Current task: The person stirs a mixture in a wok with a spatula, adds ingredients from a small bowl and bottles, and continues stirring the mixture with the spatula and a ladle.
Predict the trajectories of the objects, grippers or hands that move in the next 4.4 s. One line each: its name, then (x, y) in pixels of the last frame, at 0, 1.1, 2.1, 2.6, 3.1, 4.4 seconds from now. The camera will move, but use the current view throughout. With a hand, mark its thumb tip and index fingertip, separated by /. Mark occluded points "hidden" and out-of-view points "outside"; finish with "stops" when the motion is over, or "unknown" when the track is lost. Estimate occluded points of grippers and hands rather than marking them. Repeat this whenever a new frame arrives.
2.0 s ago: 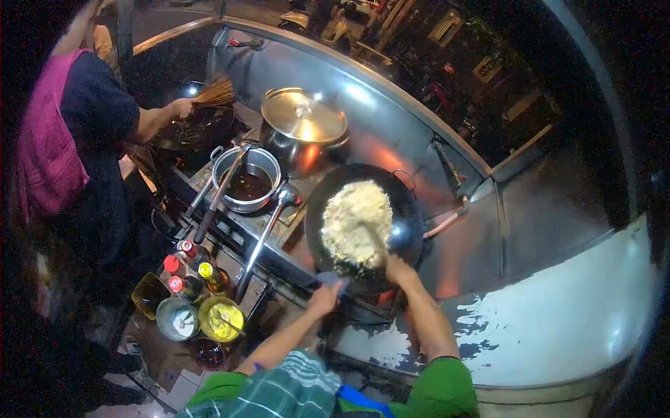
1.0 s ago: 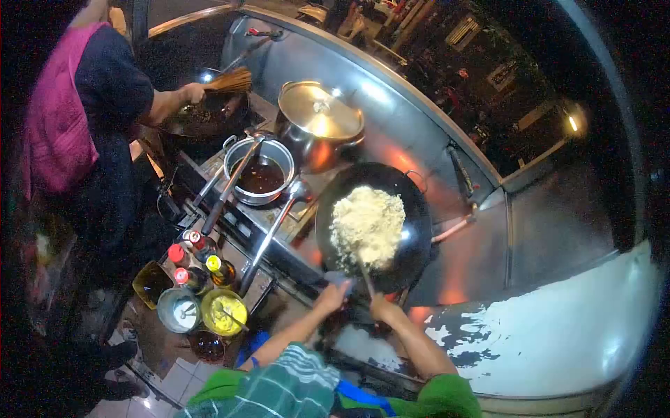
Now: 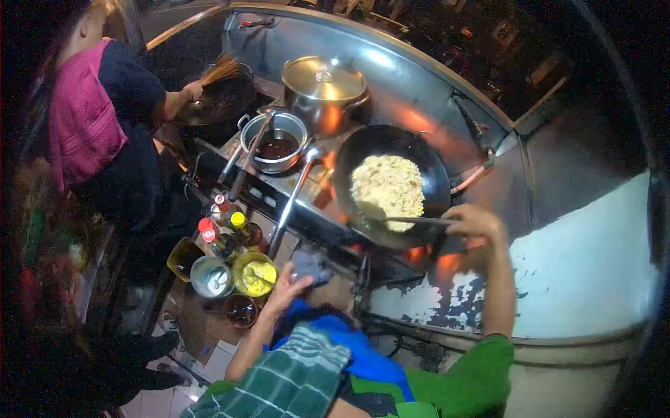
black wok: (392, 186) (392, 186) (392, 183) (390, 177) (392, 176) (380, 228)
long metal spatula: (410, 219) (433, 209) (411, 211) (379, 217) (401, 192) (422, 253)
small blue-grey cloth: (310, 268) (309, 276) (368, 237) (366, 235) (367, 232) (353, 291)
left hand: (312, 280)/(306, 264) (312, 283)/(309, 271) (368, 231)/(366, 251) (368, 228)/(366, 248) (368, 228)/(367, 251) (362, 279)/(369, 286)
right hand: (449, 232)/(445, 224) (459, 195)/(459, 192) (423, 243)/(428, 231) (400, 231)/(403, 218) (408, 214)/(413, 207) (460, 266)/(455, 251)

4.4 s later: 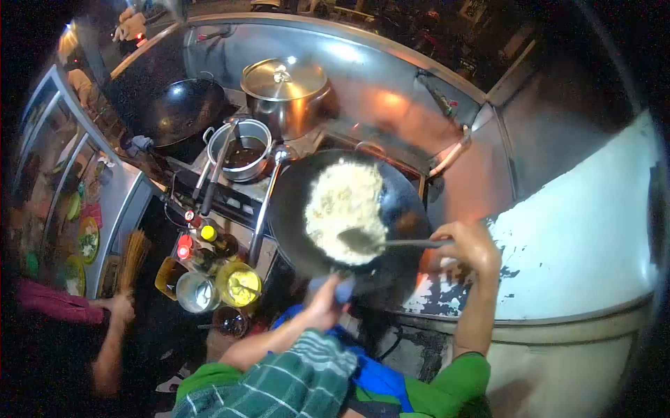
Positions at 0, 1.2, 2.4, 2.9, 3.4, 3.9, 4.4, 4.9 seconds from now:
black wok: (350, 222) (344, 222) (360, 178) (360, 178) (360, 178) (360, 177) (360, 170) (358, 166)
long metal spatula: (396, 242) (401, 228) (372, 206) (396, 202) (399, 196) (401, 178) (378, 191) (374, 182)
small blue-grey cloth: (332, 289) (328, 303) (299, 289) (287, 285) (299, 279) (342, 232) (342, 230) (333, 223)
left hand: (339, 277)/(347, 282) (331, 291)/(338, 295) (303, 285)/(306, 280) (289, 285)/(291, 277) (298, 275)/(306, 284) (340, 230)/(347, 253) (349, 228)/(352, 246) (339, 220)/(338, 240)
right hand: (439, 252)/(431, 236) (442, 247)/(438, 234) (409, 232)/(406, 218) (434, 190)/(432, 186) (418, 198)/(414, 192) (431, 191)/(425, 187) (393, 210)/(393, 202) (400, 206)/(402, 205)

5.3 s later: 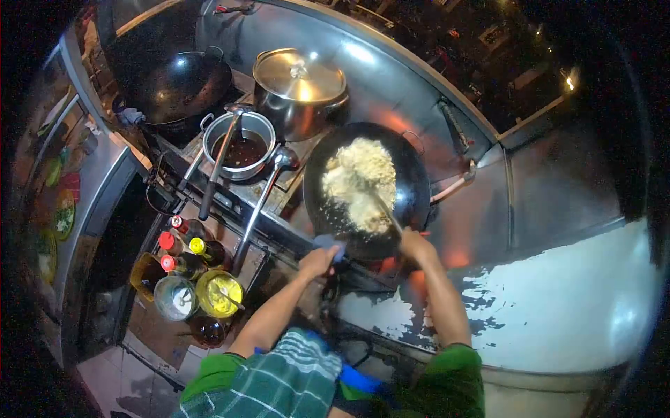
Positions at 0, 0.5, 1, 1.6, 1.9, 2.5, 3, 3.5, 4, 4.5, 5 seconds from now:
black wok: (366, 190) (366, 188) (366, 198) (366, 198) (366, 198) (366, 198) (366, 198) (369, 200) (368, 201) (364, 219) (355, 242)
long metal spatula: (386, 211) (351, 233) (365, 236) (399, 260) (413, 233) (392, 227) (417, 214) (394, 227) (389, 245) (373, 249) (386, 254)
small blue-grey cloth: (331, 247) (330, 247) (322, 278) (276, 293) (277, 306) (271, 316) (279, 313) (332, 263) (333, 251) (325, 272) (327, 307)
left hand: (340, 248)/(332, 269) (336, 246)/(333, 266) (322, 286)/(322, 294) (276, 313)/(269, 286) (275, 327)/(272, 296) (276, 331)/(278, 311) (286, 319)/(285, 308) (330, 262)/(328, 275) (334, 236)/(341, 249) (334, 267)/(338, 274) (328, 297)/(335, 300)
right hand: (402, 240)/(405, 239) (371, 269)/(377, 259) (372, 282)/(373, 293) (441, 261)/(435, 252) (441, 225)/(437, 220) (420, 225)/(417, 221) (440, 226)/(434, 223) (401, 250)/(403, 242) (389, 271)/(391, 258) (397, 267)/(393, 253) (420, 275)/(417, 265)

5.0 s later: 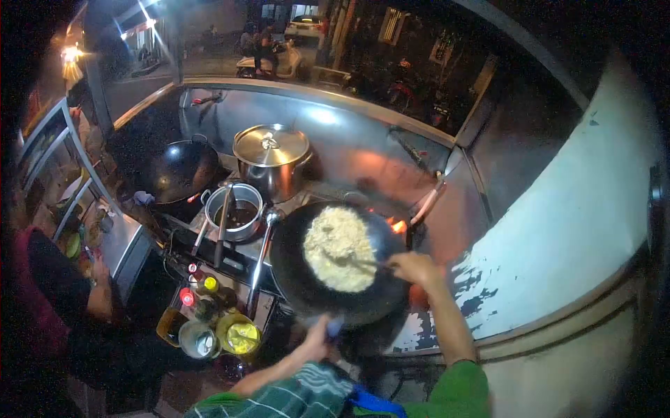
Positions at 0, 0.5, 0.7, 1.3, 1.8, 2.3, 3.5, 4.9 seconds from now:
black wok: (339, 263) (332, 277) (343, 252) (344, 240) (345, 222) stops
long metal spatula: (363, 262) (381, 275) (359, 279) (358, 280) (375, 274) (378, 238) (356, 250) (354, 256)
small blue-grey cloth: (332, 327) (322, 349) (332, 310) (331, 291) (328, 282) stops
left hand: (328, 315)/(337, 318) (324, 339)/(330, 340) (333, 303)/(338, 307) (335, 287)/(336, 289) (295, 318)/(314, 331) (222, 309)/(233, 305) (323, 401)/(352, 392) (318, 296)/(320, 307)
right hand: (398, 272)/(395, 265) (421, 287)/(415, 277) (388, 283)/(383, 273) (379, 321)/(374, 323) (413, 268)/(409, 262) (399, 240)/(397, 239) (369, 266)/(371, 264) (367, 263)/(370, 263)

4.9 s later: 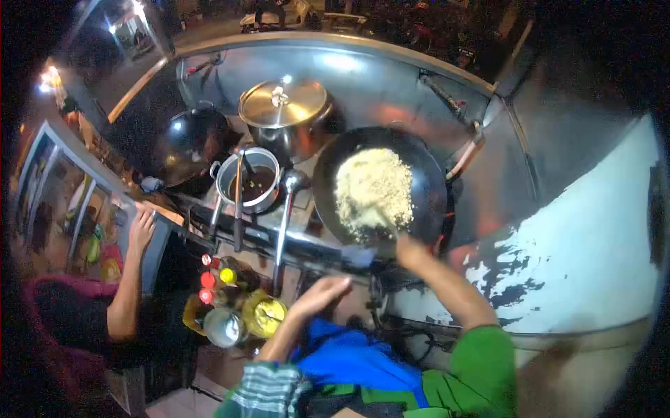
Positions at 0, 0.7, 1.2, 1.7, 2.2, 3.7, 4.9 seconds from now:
black wok: (379, 191) (375, 185) (379, 198) (379, 198) (379, 198) (376, 193) (375, 226)
long metal spatula: (386, 222) (382, 230) (394, 231) (403, 235) (421, 238) (410, 212) (395, 244)
small blue-grey cloth: (357, 255) (362, 252) (340, 277) (309, 309) (304, 311) (359, 255) (360, 279)
left hand: (347, 283)/(350, 291) (365, 246)/(367, 263) (338, 286)/(344, 286) (310, 312)/(306, 299) (298, 316)/(294, 303) (356, 244)/(365, 269) (360, 270)/(367, 273)
right hand: (401, 230)/(404, 230) (396, 247)/(398, 241) (406, 278)/(409, 287) (445, 235)/(439, 227) (448, 214)/(448, 210) (432, 236)/(432, 236) (437, 252)/(426, 235)

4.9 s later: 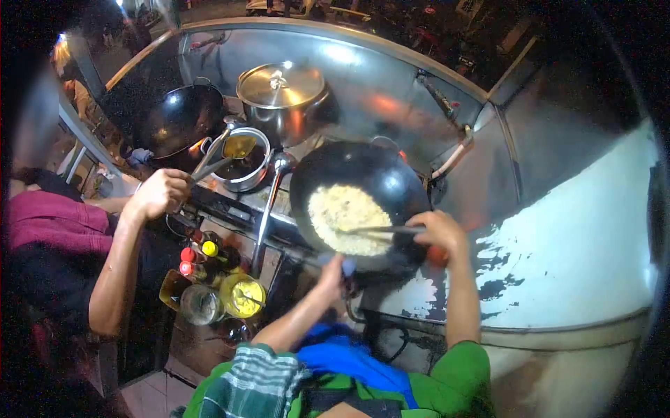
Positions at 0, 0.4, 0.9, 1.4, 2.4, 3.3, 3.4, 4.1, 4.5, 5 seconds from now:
black wok: (360, 210) (360, 212) (360, 210) (354, 224) (363, 191) (362, 189) (362, 189) (366, 181) (360, 177) (360, 176)
long metal spatula: (379, 230) (392, 243) (379, 232) (380, 223) (375, 233) (413, 232) (391, 207) (407, 222) (389, 214) (369, 232)
small blue-grey cloth: (340, 264) (345, 277) (342, 269) (339, 292) (336, 248) (301, 292) (323, 283) (350, 242) stops
left hand: (342, 255)/(348, 259) (344, 267)/(350, 270) (343, 267)/(347, 270) (341, 285)/(346, 283) (340, 240)/(341, 248) (309, 296)/(308, 288) (324, 290)/(324, 285) (352, 237)/(351, 255) stops
right hand: (420, 240)/(410, 223) (432, 248)/(424, 234) (410, 245)/(404, 233) (418, 244)/(413, 231) (390, 285)/(385, 287) (434, 207)/(430, 207) (416, 205)/(413, 206) (438, 226)/(435, 221) (403, 240)/(407, 233) (387, 254)/(388, 250)

